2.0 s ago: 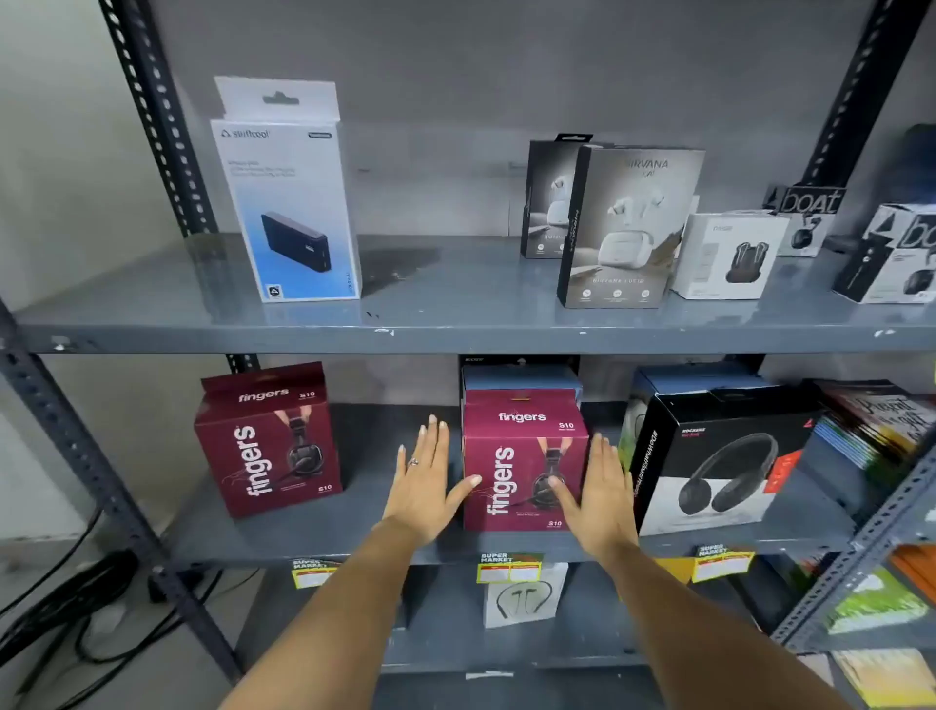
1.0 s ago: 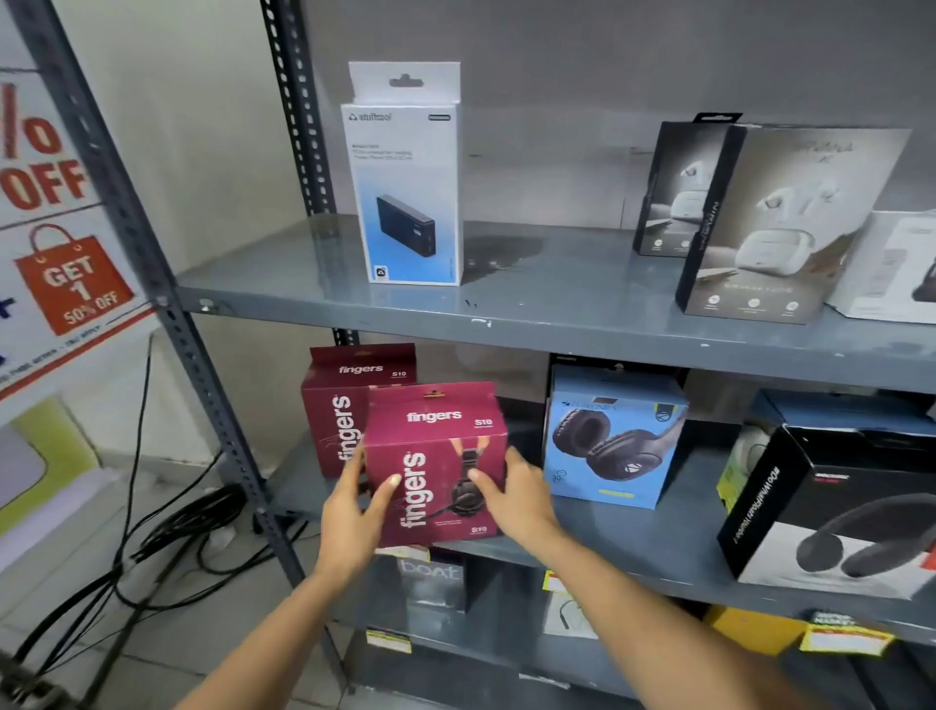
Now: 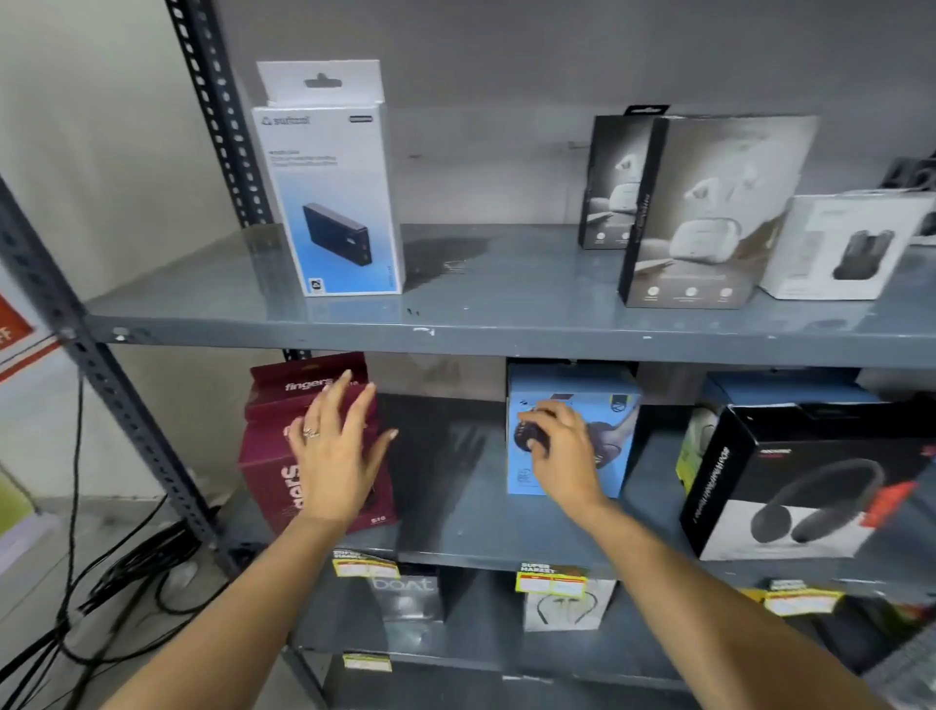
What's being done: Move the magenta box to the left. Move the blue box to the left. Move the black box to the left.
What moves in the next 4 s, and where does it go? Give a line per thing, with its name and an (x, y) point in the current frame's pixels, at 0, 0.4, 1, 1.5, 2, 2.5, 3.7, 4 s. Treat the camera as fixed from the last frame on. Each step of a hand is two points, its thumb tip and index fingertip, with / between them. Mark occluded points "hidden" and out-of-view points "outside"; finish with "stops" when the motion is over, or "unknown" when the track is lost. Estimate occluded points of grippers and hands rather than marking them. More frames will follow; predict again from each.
blue Zebronics headphone box: (570, 432) (595, 431) (575, 462) (480, 456) (439, 443) stops
black and white Rockerz headphone box: (807, 483) (807, 483) (807, 483) (807, 483) (807, 483) (807, 483) (719, 512) (640, 479)
left hand: (388, 434)/(365, 394) (539, 411)/(494, 381) (522, 397)/(502, 417) (449, 446)/(427, 421) (427, 477)/(400, 434) (537, 447)/(520, 412) (659, 457)/(643, 438) (580, 442)/(571, 415)
right hand: (542, 451)/(524, 423) (608, 431)/(635, 385) (600, 415)/(615, 409) (515, 438)/(537, 397) (472, 432)/(481, 386) (611, 457)/(609, 414) (789, 474)/(831, 445) (697, 449)/(735, 418)

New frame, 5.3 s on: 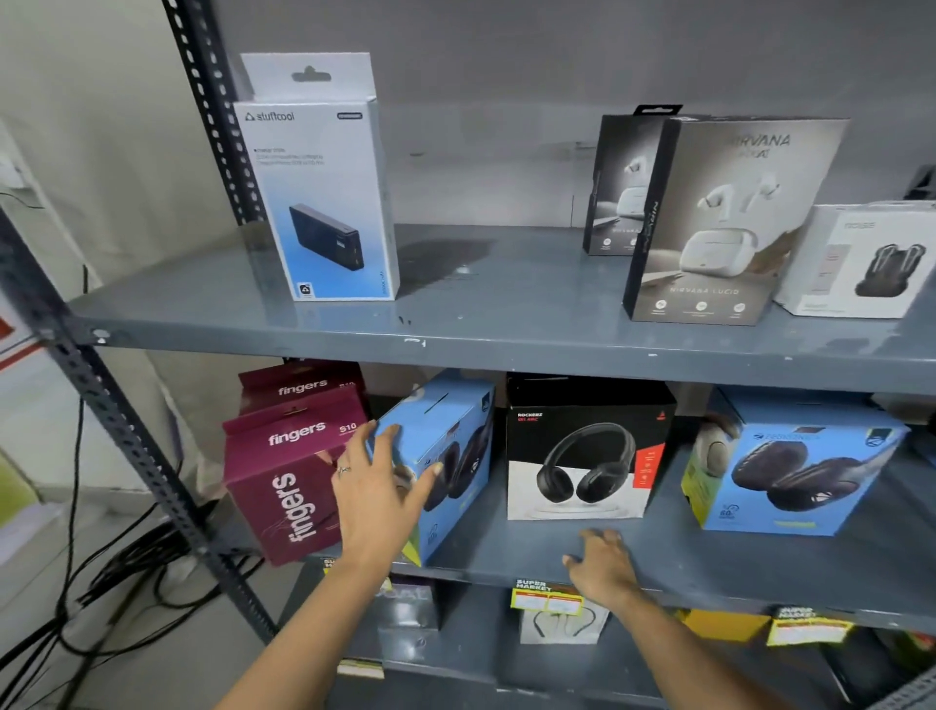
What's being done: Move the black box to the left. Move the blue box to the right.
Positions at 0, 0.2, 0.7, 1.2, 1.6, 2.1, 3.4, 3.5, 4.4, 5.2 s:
blue Zebronics headphone box: (436, 461) (438, 461) (431, 470) (432, 513) (466, 515) (728, 522) (832, 510) (828, 511) (850, 521) (846, 520)
left hand: (434, 463)/(397, 433) (446, 473)/(409, 437) (437, 483)/(400, 443) (386, 504)/(362, 448) (407, 492)/(396, 427) (682, 501)/(668, 434) (820, 533)/(762, 461) (814, 533)/(757, 459) (825, 542)/(749, 463) (647, 498)/(630, 475)
right hand: (564, 553)/(584, 535) (567, 554)/(587, 534) (564, 555)/(584, 535) (496, 570)/(518, 508) (518, 597)/(517, 533) (770, 618)/(743, 562) (865, 560)/(841, 531) (862, 563)/(833, 533) (881, 574)/(858, 543) (802, 451)/(798, 398)

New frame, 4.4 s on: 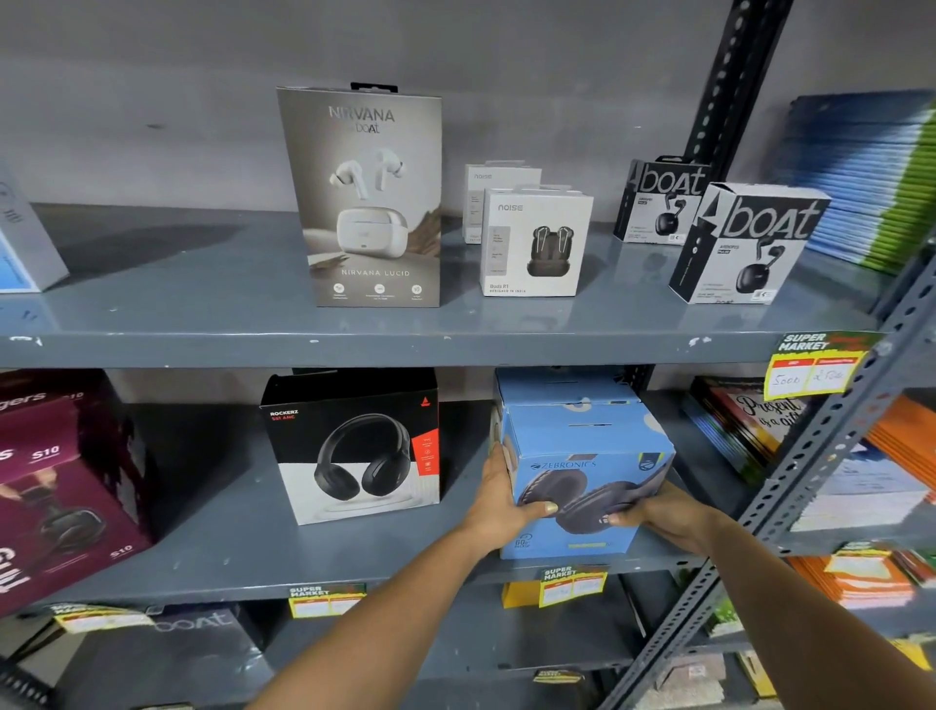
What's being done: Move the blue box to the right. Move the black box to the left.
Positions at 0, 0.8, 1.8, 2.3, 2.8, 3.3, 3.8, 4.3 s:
black and white Rockerz headphone box: (358, 449) (358, 449) (367, 431) (370, 437) (363, 479) (365, 488) (353, 490) (360, 486)
left hand: (559, 507)/(512, 440) (391, 487)/(365, 468) (335, 489)/(301, 414) (334, 462)/(318, 426) (316, 507)/(293, 462) (316, 516)/(293, 468) (288, 521)/(273, 468) (57, 550)/(29, 483)
right hand: (612, 528)/(598, 503) (508, 426)/(520, 375) (402, 457)/(411, 414) (398, 464)/(425, 412) (388, 514)/(425, 451) (385, 527)/(425, 463) (385, 496)/(422, 425) (192, 475)/(203, 400)

